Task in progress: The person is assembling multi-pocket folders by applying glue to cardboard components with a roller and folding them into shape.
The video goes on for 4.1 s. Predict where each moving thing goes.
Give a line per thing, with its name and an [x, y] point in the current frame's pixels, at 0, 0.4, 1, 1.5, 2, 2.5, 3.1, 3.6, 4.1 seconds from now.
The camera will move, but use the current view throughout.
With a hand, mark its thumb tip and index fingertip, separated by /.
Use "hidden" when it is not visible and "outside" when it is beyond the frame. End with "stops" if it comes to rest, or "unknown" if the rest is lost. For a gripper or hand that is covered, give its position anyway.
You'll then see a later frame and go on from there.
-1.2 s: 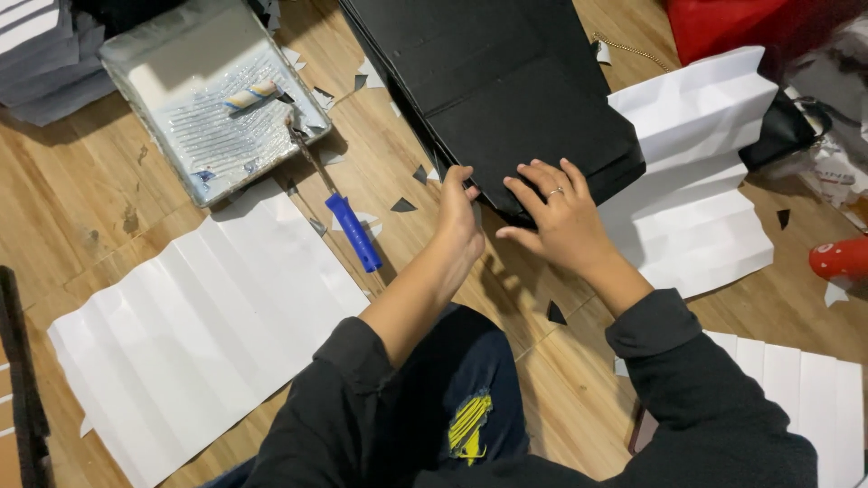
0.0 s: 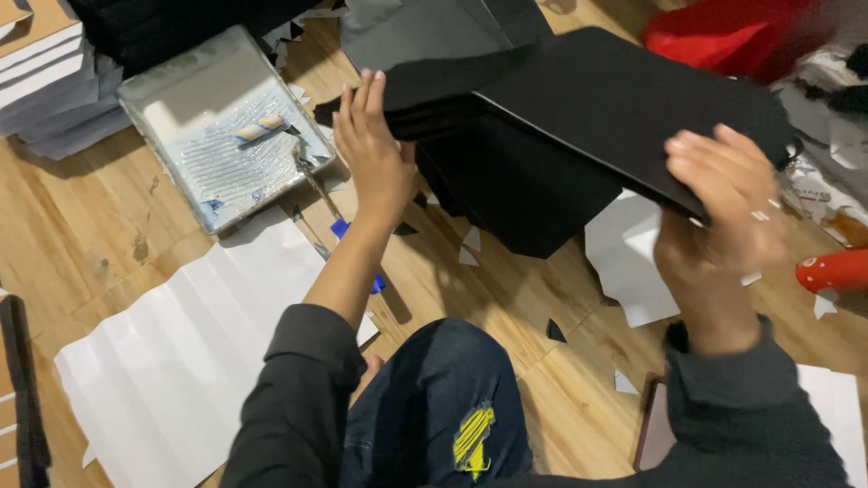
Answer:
stack of black cardboard folder covers: [556, 115] [535, 164] [269, 382] [158, 418] [120, 427] [130, 423] [124, 434] [128, 429] [115, 450]
glue roller with blue handle: [327, 202] [327, 202] [327, 202] [327, 202] [327, 202] [323, 199] [350, 200] [334, 197] [334, 197]
left hand: [398, 144]/[386, 81] [375, 200]/[354, 177] [88, 440]/[69, 412] outside/[34, 472] [105, 464]/[103, 399] [117, 454]/[104, 403] [117, 454]/[106, 410] outside/[33, 459] outside
right hand: [686, 189]/[678, 168] [781, 286]/[773, 300] [450, 355]/[437, 334] [311, 350]/[288, 333] [300, 323]/[314, 298] [360, 248]/[361, 217] [386, 239]/[384, 213] [336, 324]/[307, 252] [327, 349]/[272, 358]

